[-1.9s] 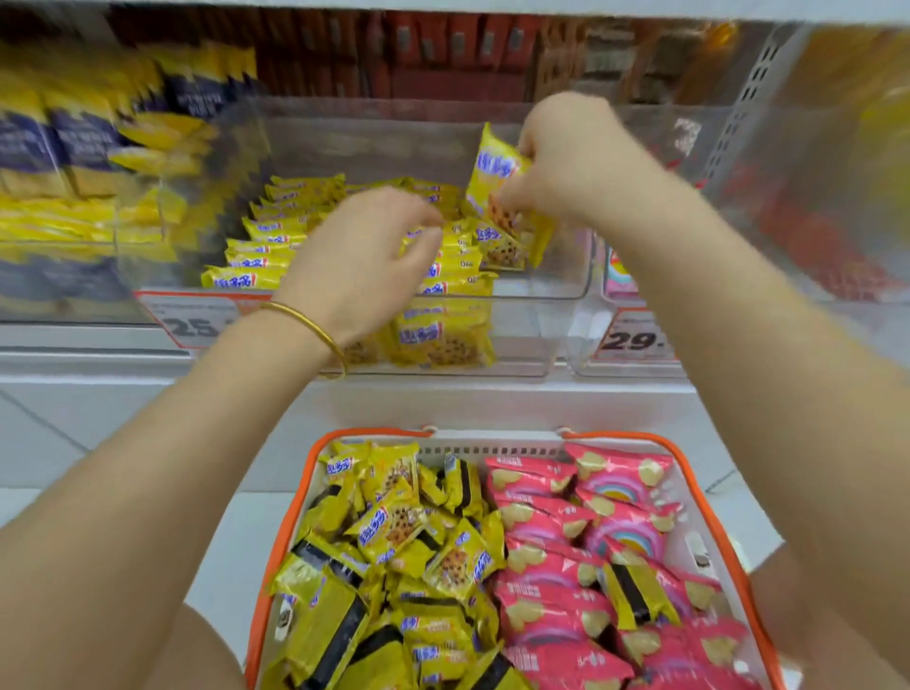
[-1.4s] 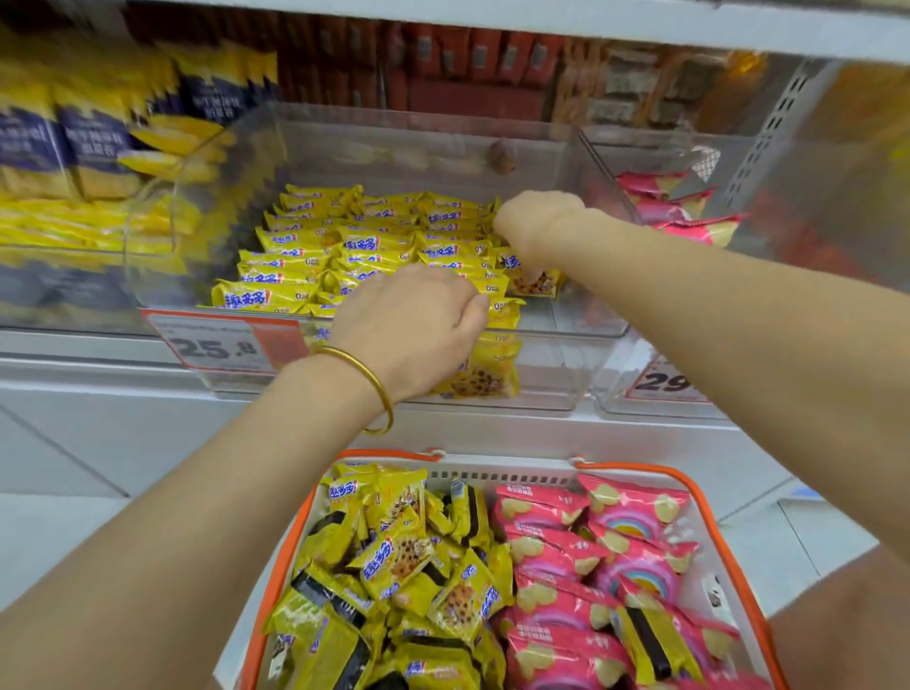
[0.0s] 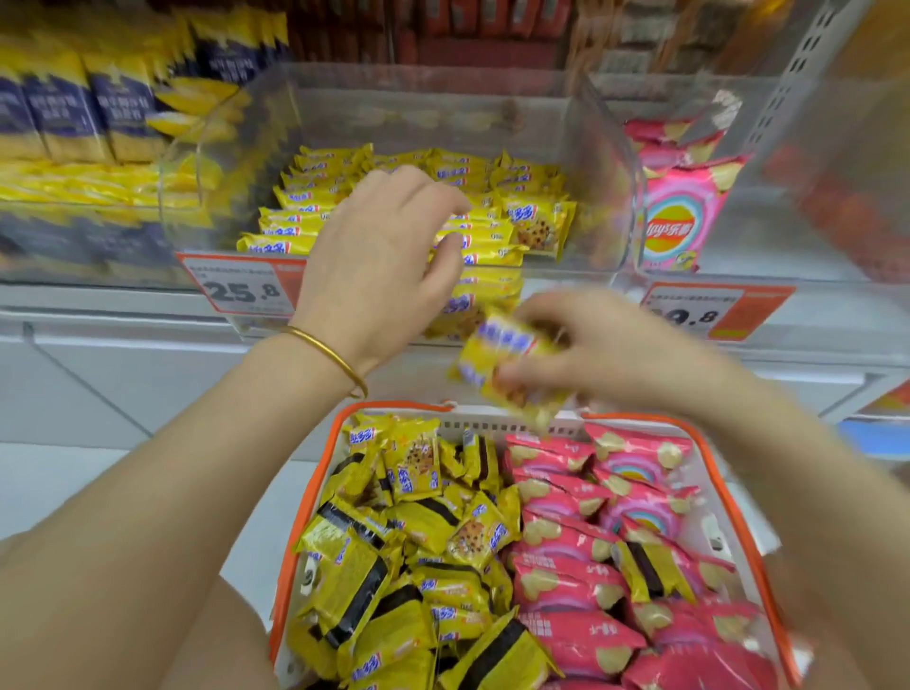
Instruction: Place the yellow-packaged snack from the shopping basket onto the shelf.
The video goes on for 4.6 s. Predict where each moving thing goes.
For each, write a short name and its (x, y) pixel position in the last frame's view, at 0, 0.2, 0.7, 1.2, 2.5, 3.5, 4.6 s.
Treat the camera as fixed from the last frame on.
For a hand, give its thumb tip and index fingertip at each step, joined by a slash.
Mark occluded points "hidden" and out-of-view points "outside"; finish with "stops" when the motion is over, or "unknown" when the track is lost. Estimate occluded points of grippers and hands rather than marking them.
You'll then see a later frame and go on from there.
yellow cookie packet: (512, 367) (558, 168) (542, 224) (535, 244) (538, 236) hidden hidden
yellow cookie packet: hidden hidden hidden hidden (483, 458) (545, 240) (543, 250)
left hand: (457, 228)/(457, 207) (485, 222)/(468, 226) (491, 232)/(479, 254) (490, 232)/(477, 259) (484, 393)/(479, 384) (498, 241)/(474, 265) (442, 397)/(436, 392)
right hand: (488, 377)/(507, 351) (548, 170)/(588, 160) (525, 240)/(517, 201) (542, 223)/(520, 197) (521, 478)/(485, 429) (526, 252)/(519, 212) (419, 538)/(430, 499)

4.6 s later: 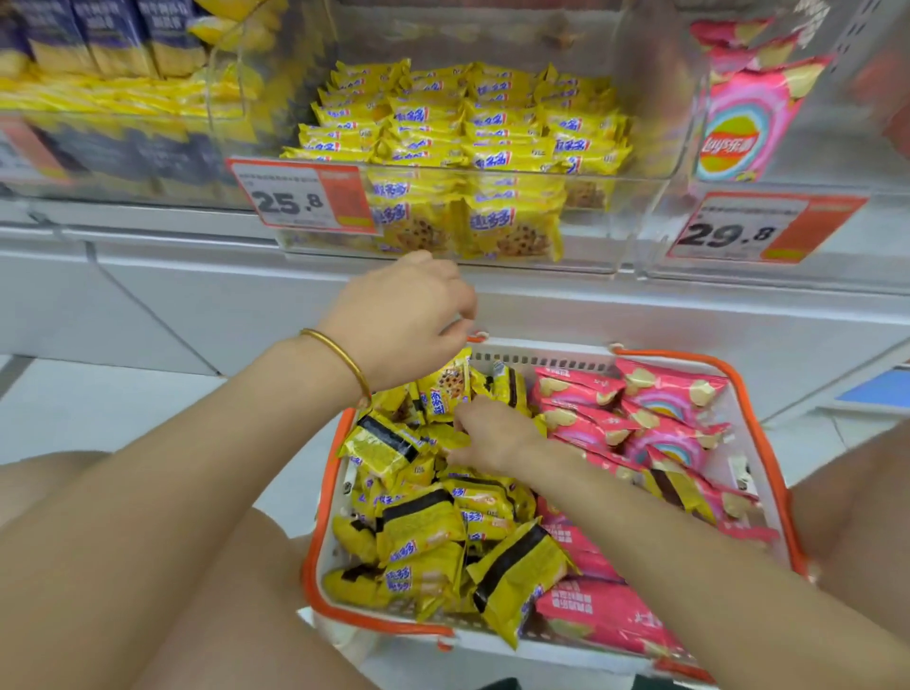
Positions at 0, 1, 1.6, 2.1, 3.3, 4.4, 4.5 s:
yellow cookie packet: (452, 441) (588, 251) (599, 147) (587, 174) (588, 190) stops
yellow cookie packet: (503, 449) (503, 449) (503, 449) (503, 449) (499, 436) (605, 121) (611, 51)
left hand: (477, 311)/(470, 310) (559, 260)/(564, 236) (558, 147)/(519, 188) (553, 153)/(515, 201) (515, 311)/(509, 309) (542, 127)/(544, 51) (519, 117)/(522, 65)
right hand: (448, 454)/(459, 422) (579, 258)/(564, 233) (570, 174)/(579, 153) (586, 148)/(564, 142) (509, 453)/(500, 406) (590, 158)/(612, 126) (611, 74)/(626, 30)

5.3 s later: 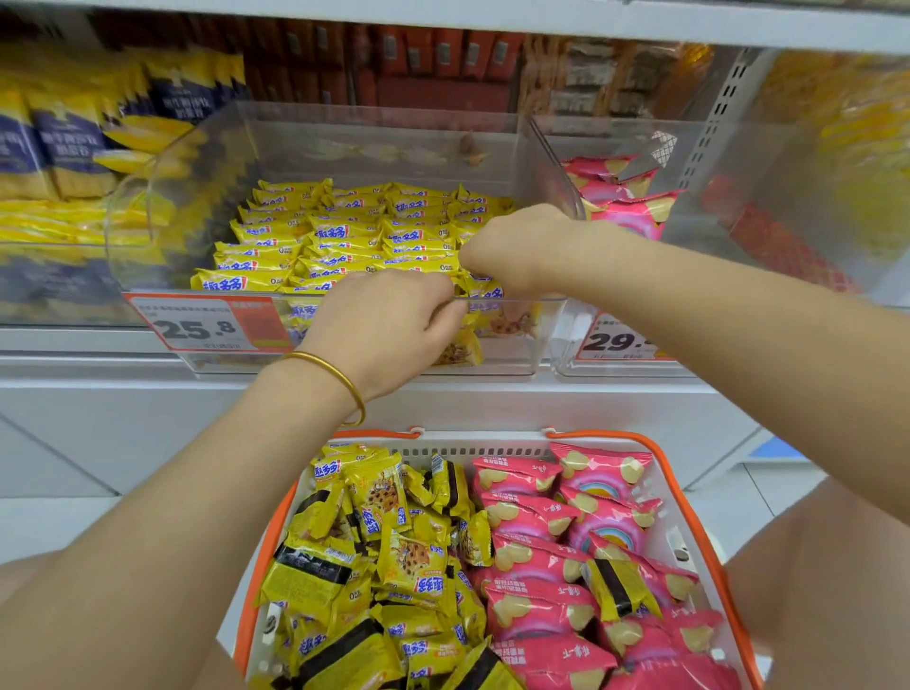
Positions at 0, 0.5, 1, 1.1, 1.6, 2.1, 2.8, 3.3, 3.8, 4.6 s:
yellow cookie packet: (412, 562) (412, 562) (412, 562) (412, 562) (409, 556) (524, 400) (541, 167) (503, 268) (502, 309) (510, 325)
left hand: (464, 287)/(436, 308) (465, 293)/(441, 304) (436, 390)/(429, 387) (419, 443)/(410, 440) (426, 470)/(421, 454) (510, 426)/(509, 390) (515, 290)/(468, 328) (487, 277)/(469, 324) (465, 274)/(478, 278) (510, 259)/(484, 292)
right hand: (507, 284)/(494, 269) (497, 314)/(487, 282) (487, 387)/(468, 377) (472, 485)/(455, 482) (411, 589)/(428, 543) (516, 403)/(514, 390) (530, 170)/(558, 161) (494, 252)/(488, 237) (507, 292)/(516, 273) (525, 246)/(525, 255)

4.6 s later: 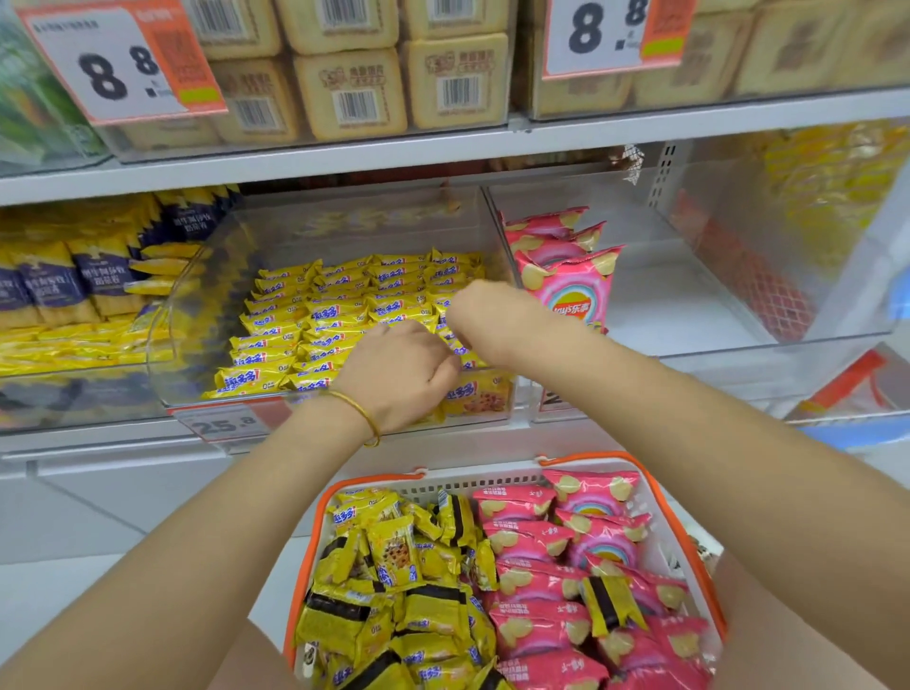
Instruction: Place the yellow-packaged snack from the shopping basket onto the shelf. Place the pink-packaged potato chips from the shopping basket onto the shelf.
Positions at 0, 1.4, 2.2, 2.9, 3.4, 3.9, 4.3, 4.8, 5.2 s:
yellow cookie packet: (611, 603) (507, 504) (289, 250) (276, 256) stops
pink Lay's chip bag: (604, 539) (604, 539) (604, 539) (604, 539) (604, 539) (604, 539) (606, 540) (610, 505) (638, 390)
left hand: (461, 349)/(453, 364) (484, 521)/(484, 509) (292, 356)/(300, 359) (289, 357)/(308, 343) (411, 385)/(421, 373) (536, 516)/(530, 520) (530, 516)/(531, 518) (607, 535)/(590, 465) (615, 401)/(588, 350)
right hand: (479, 327)/(480, 334) (516, 503)/(495, 483) (302, 238)/(294, 220) (296, 257)/(285, 219) (402, 304)/(376, 284) (608, 517)/(603, 510) (611, 498)/(599, 494) (624, 465)/(624, 461) (691, 402)/(678, 338)

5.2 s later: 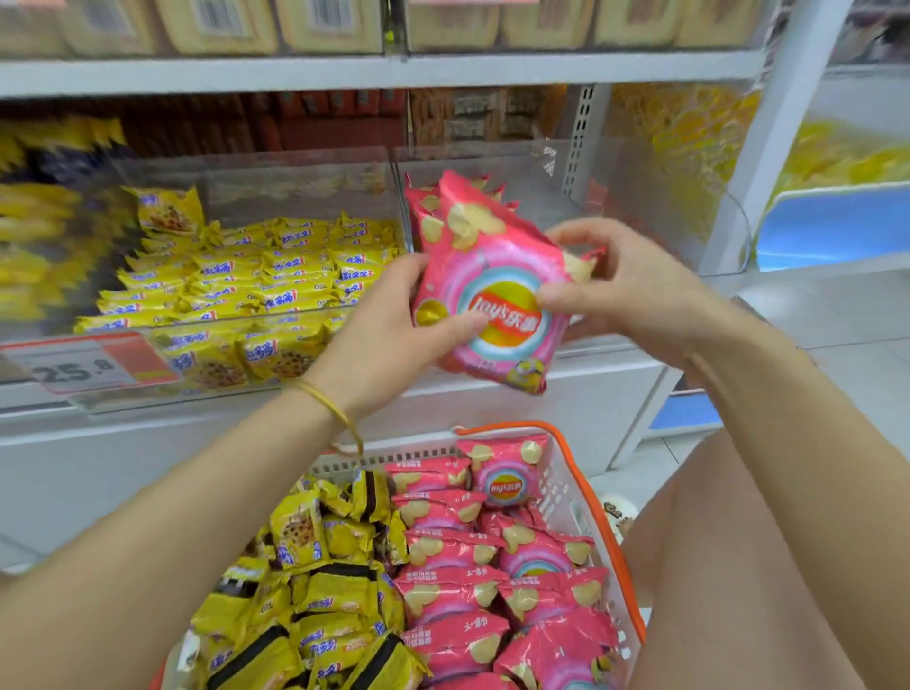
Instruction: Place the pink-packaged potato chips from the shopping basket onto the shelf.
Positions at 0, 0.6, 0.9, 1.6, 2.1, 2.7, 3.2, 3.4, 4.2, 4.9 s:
pink Lay's chip bag: (495, 292) (468, 263) (480, 263) (476, 266) (485, 266) (493, 272) (493, 272) (493, 272) (466, 265) (488, 227)
pink Lay's chip bag: (503, 469) (503, 469) (503, 469) (503, 469) (503, 469) (503, 469) (499, 476) (507, 452) (555, 223) (494, 277)
left hand: (482, 312)/(459, 267) (443, 301)/(434, 282) (448, 316)/(445, 297) (466, 310)/(458, 289) (458, 336)/(466, 312) (458, 394)/(469, 379) (447, 371)/(463, 352) (470, 280)/(468, 259) (459, 237)/(441, 229) (486, 257)/(474, 217)
right hand: (541, 297)/(538, 248) (479, 274)/(499, 231) (490, 267)/(521, 206) (483, 241)/(495, 236) (506, 239)/(536, 191) (503, 396)/(505, 391) (524, 453)/(513, 442) (521, 423)/(513, 411) (567, 199)/(578, 181) (494, 244)/(497, 256)

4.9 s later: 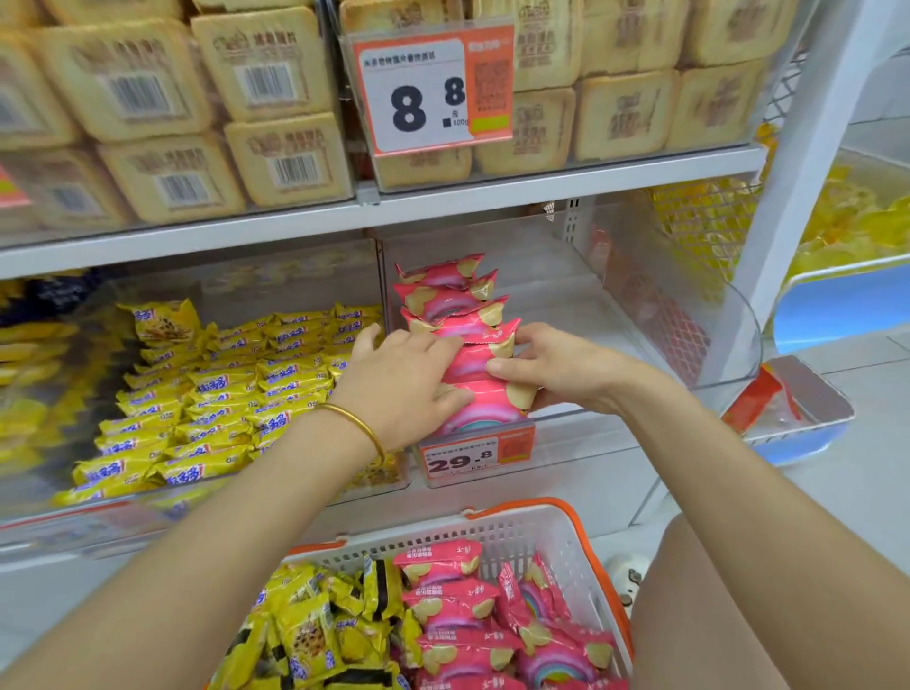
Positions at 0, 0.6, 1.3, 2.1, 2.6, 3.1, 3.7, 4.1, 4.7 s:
pink Lay's chip bag: (563, 656) (563, 656) (563, 656) (544, 594) (618, 315) (528, 284) (520, 281) (527, 303) (527, 303)
left hand: (477, 384)/(463, 331) (462, 554)/(473, 535) (487, 605)/(487, 551) (524, 623)/(498, 515) (562, 319)/(514, 281) (503, 301)/(476, 269) (516, 291)/(488, 264) (494, 555)/(497, 526) (482, 612)/(492, 582)
right hand: (485, 367)/(490, 373) (512, 542)/(504, 528) (541, 568)/(542, 573) (553, 590)/(542, 545) (601, 334)/(611, 312) (527, 299)/(557, 266) (544, 301)/(563, 276) (530, 527)/(523, 520) outside/(544, 685)

